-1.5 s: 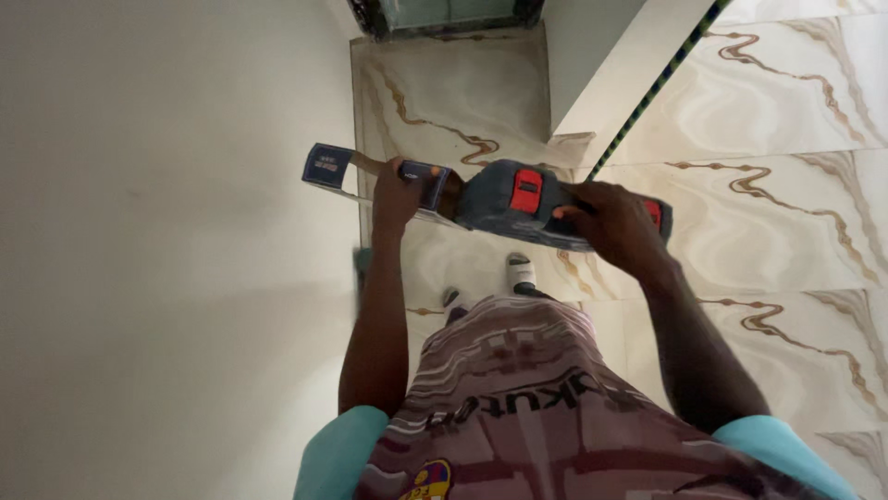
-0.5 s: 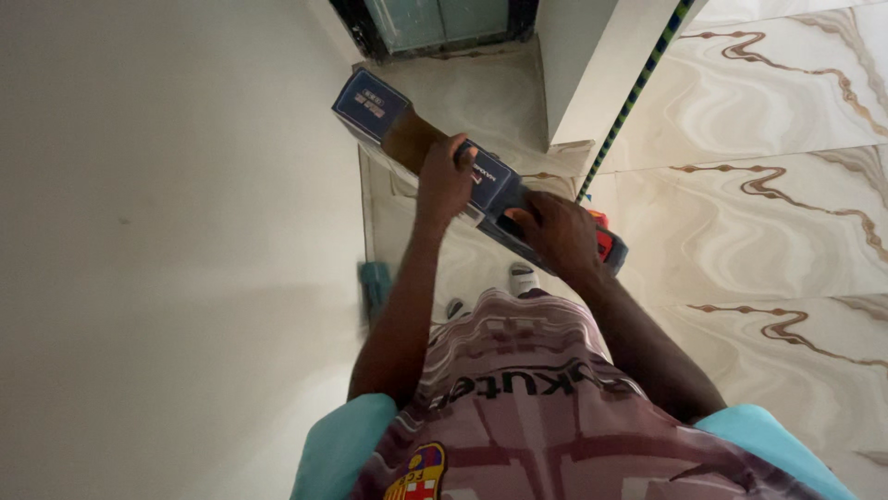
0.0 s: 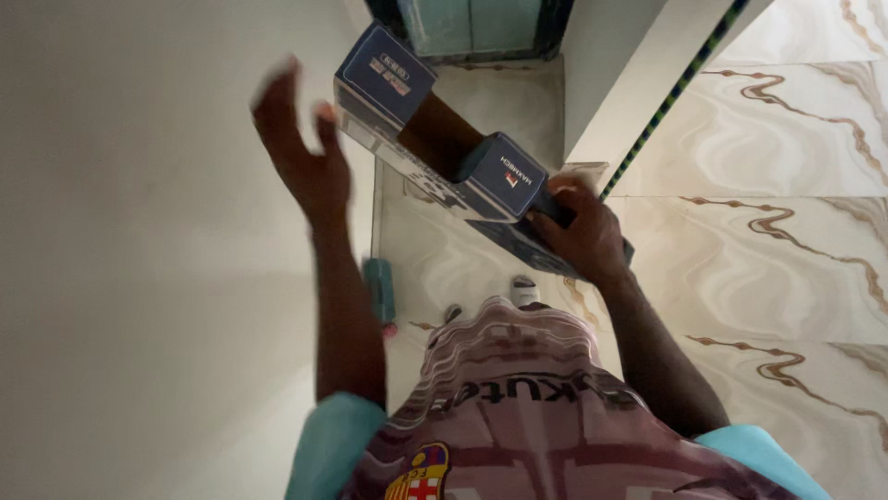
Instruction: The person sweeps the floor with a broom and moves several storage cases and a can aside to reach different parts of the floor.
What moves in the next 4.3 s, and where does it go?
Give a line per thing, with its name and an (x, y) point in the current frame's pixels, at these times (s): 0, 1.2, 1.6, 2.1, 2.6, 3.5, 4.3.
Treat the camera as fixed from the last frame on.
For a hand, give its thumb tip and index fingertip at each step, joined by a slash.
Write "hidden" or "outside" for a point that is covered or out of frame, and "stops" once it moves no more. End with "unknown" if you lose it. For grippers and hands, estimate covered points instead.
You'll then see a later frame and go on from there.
dark grey tool case with red latches: (544, 236) (522, 244) (537, 247) (540, 235) (506, 217) (489, 214) (514, 218)
blue printed cardboard sleeve: (437, 146) (441, 187) (435, 201) (444, 221) (413, 209) (385, 217) (404, 205)
left hand: (335, 110)/(303, 76) (406, 177)/(356, 115) (457, 237)/(475, 166) (468, 262)/(481, 192) (443, 240)/(459, 179) (429, 254)/(428, 183) (310, 159)/(257, 60)
right hand: (533, 218)/(548, 190) (538, 194)/(541, 188) (539, 189)/(538, 193) (531, 207)/(538, 201) (578, 225)/(594, 189) (544, 262)/(553, 174) (570, 249)/(553, 197)

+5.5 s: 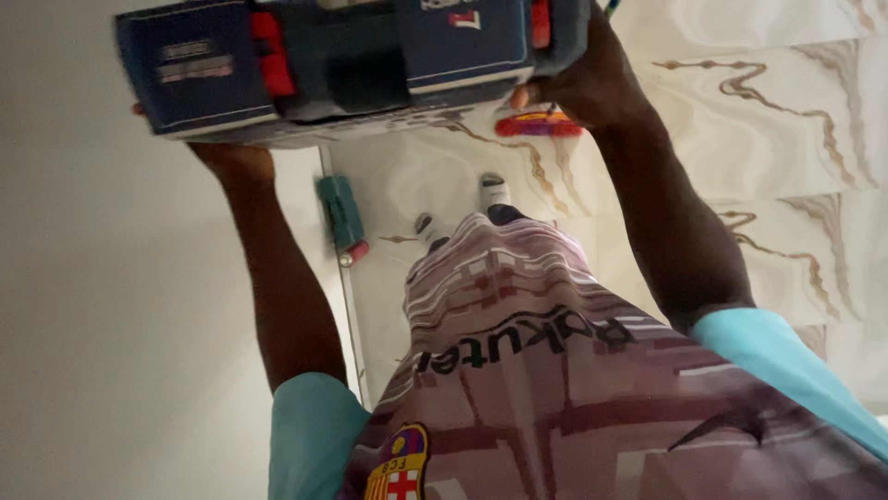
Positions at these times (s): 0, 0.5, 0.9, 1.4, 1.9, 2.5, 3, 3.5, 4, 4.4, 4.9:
dark grey tool case with red latches: (388, 62) (378, 97) (398, 128) (395, 143) (390, 161) (368, 192) (369, 283) (388, 337) (380, 319) (372, 308) (370, 312)
blue printed cardboard sleeve: (333, 90) (328, 104) (372, 144) (379, 159) (396, 168) (378, 193) (367, 284) (386, 337) (380, 315) (372, 300) (369, 303)
left hand: (212, 71)/outside (345, 153)/(317, 63) (395, 145)/(387, 115) (408, 160)/(384, 142) (390, 178)/(373, 161) (403, 209)/(358, 210) (399, 290)/(368, 295) (407, 335)/(381, 334) (396, 324)/(380, 327) (384, 315)/(370, 315) (379, 317)/(364, 313)
right hand: (517, 109)/(527, 6) (504, 143)/(508, 23) (487, 157)/(492, 56) (421, 168)/(485, 56) (430, 157)/(459, 65) (407, 187)/(411, 98) (399, 253)/(386, 210) (400, 299)/(400, 280) (437, 311)/(442, 302) (451, 309)/(459, 300) (453, 311)/(461, 303)

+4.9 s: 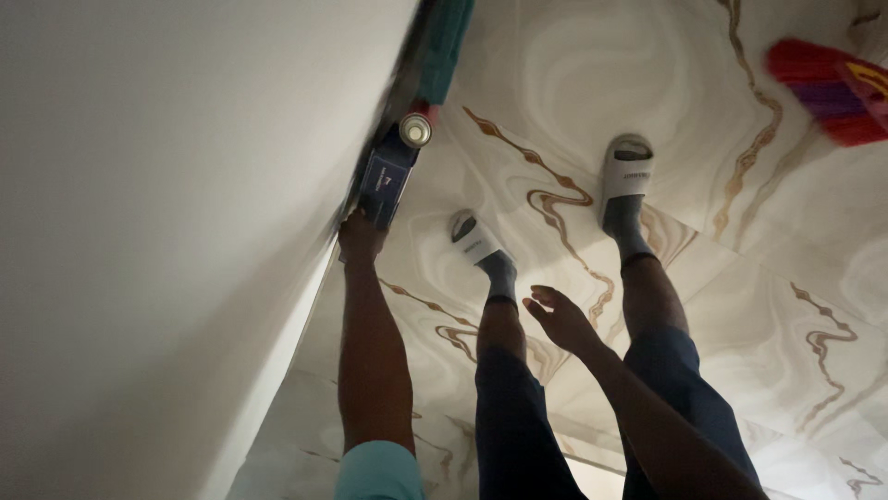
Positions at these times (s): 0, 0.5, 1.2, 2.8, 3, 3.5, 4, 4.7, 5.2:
small white piece: hidden hidden hidden hidden outside (489, 54) (444, 44) (452, 27) (452, 27)
left hand: (385, 225)/(362, 206) (598, 297)/(568, 242) outside (879, 29)/(873, 9) (836, 17)/outside (497, 91)/(493, 86) (444, 72)/(440, 67) (552, 82)/(542, 67) outside/(836, 120)
right hand: (527, 303)/(535, 290) (598, 235)/(517, 238) (844, 189)/(805, 169) (833, 23)/(815, 34) (787, 29)/(777, 30) (633, 114)/(630, 99) (707, 181)/(708, 175) (715, 160)/(690, 162) outside

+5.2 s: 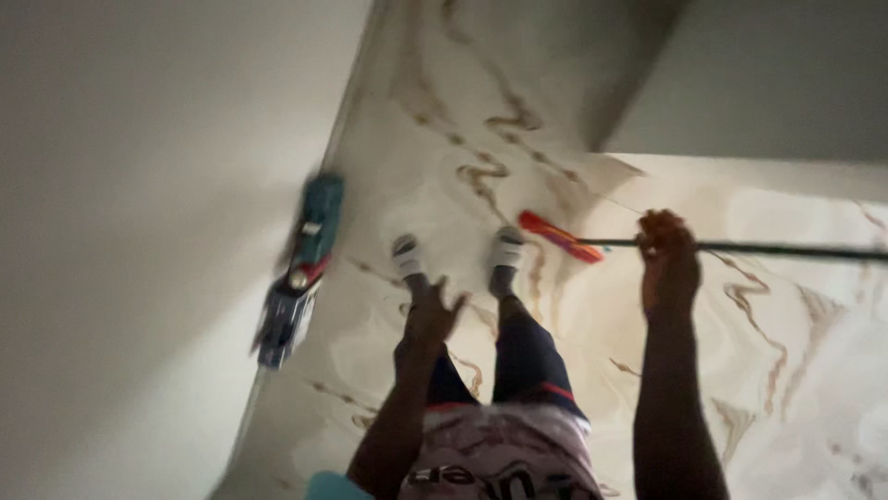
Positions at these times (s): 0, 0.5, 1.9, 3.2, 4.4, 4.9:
red broom with striped handle: (721, 247) (721, 247) (555, 236) (495, 170) (453, 140) (494, 168)
left hand: (466, 293)/(441, 277) (654, 295)/(653, 250) (574, 321)/(546, 287) (492, 195)/(485, 194) (463, 94)/(446, 109) (496, 120)/(475, 129)
right hand: (680, 226)/(647, 225) (695, 259)/(650, 240) outside/(862, 478) (735, 217)/(689, 258) outside/(622, 31) (798, 129)/(667, 198)

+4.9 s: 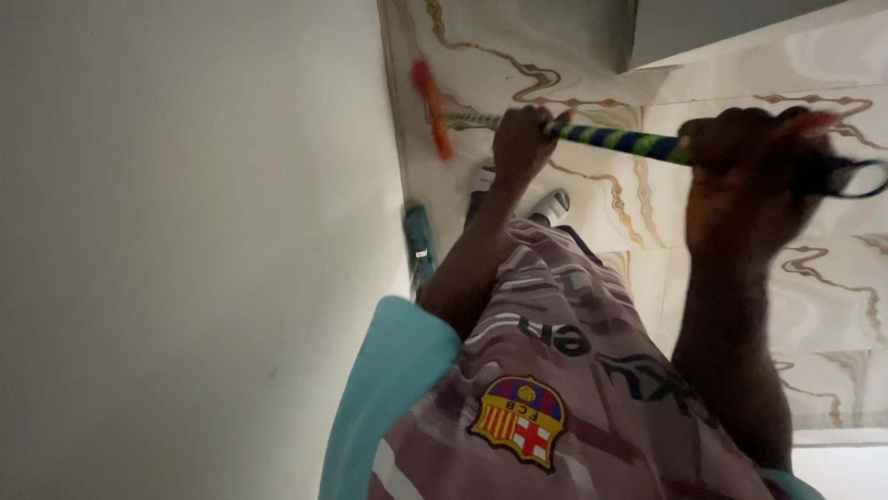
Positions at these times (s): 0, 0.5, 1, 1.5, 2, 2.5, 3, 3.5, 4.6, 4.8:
red broom with striped handle: (548, 128) (524, 121) (567, 134) (646, 172) (609, 174) (649, 203) (656, 189) (603, 171) (587, 126) (573, 69)
left hand: (563, 119)/(548, 130) (536, 109)/(529, 119) (582, 129)/(556, 123) (649, 167)/(625, 158) (605, 163)/(596, 156) (642, 184)/(616, 181) (661, 195)/(641, 187) (615, 162)/(591, 168) (568, 117)/(574, 84) (561, 61)/(555, 37)
right hand: (803, 131)/(739, 177) (594, 118)/(587, 142) (764, 142)/(713, 170) (886, 288)/(820, 295) (734, 234)/(701, 252) (864, 317)/(804, 331) (658, 239)/(679, 257) (862, 221)/(793, 265) (831, 214)/(781, 232) (846, 97)/(775, 140)

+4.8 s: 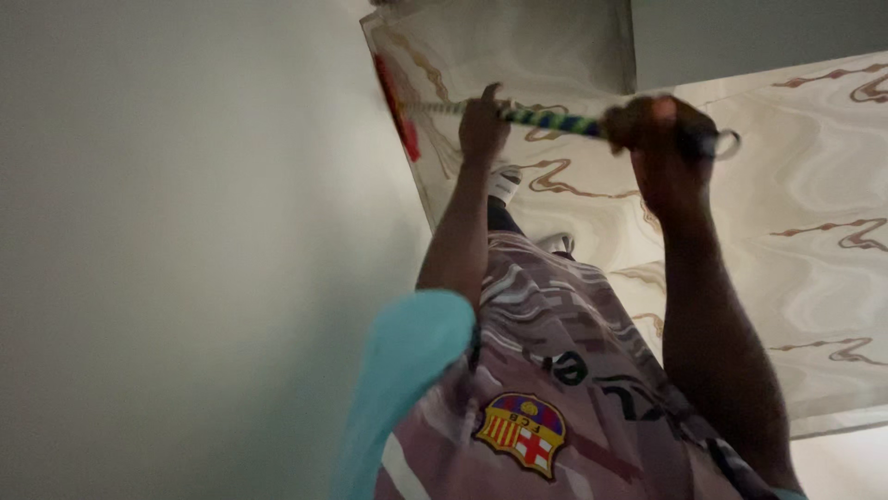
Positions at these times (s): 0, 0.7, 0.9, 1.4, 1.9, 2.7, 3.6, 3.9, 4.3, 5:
red broom with striped handle: (505, 114) (510, 64) (541, 87) (554, 36) (547, 59) (491, 56) (546, 30) (593, 72) (587, 82) (619, 89)
left hand: (508, 102)/(498, 84) (495, 63)/(499, 43) (519, 80)/(524, 62) (530, 49)/(545, 35) (535, 63)/(546, 55) (479, 57)/(479, 46) (521, 42)/(528, 33) (569, 95)/(575, 84) (575, 93)/(572, 84) (590, 100)/(588, 95)
right hand: (673, 111)/(645, 148) (635, 57)/(609, 73) (736, 59)/(692, 98) outside/(703, 8) (736, 39)/(718, 56) outside/(587, 33) outside/(710, 1) (790, 83)/(747, 113) (788, 122)/(738, 143) (790, 149)/(757, 196)

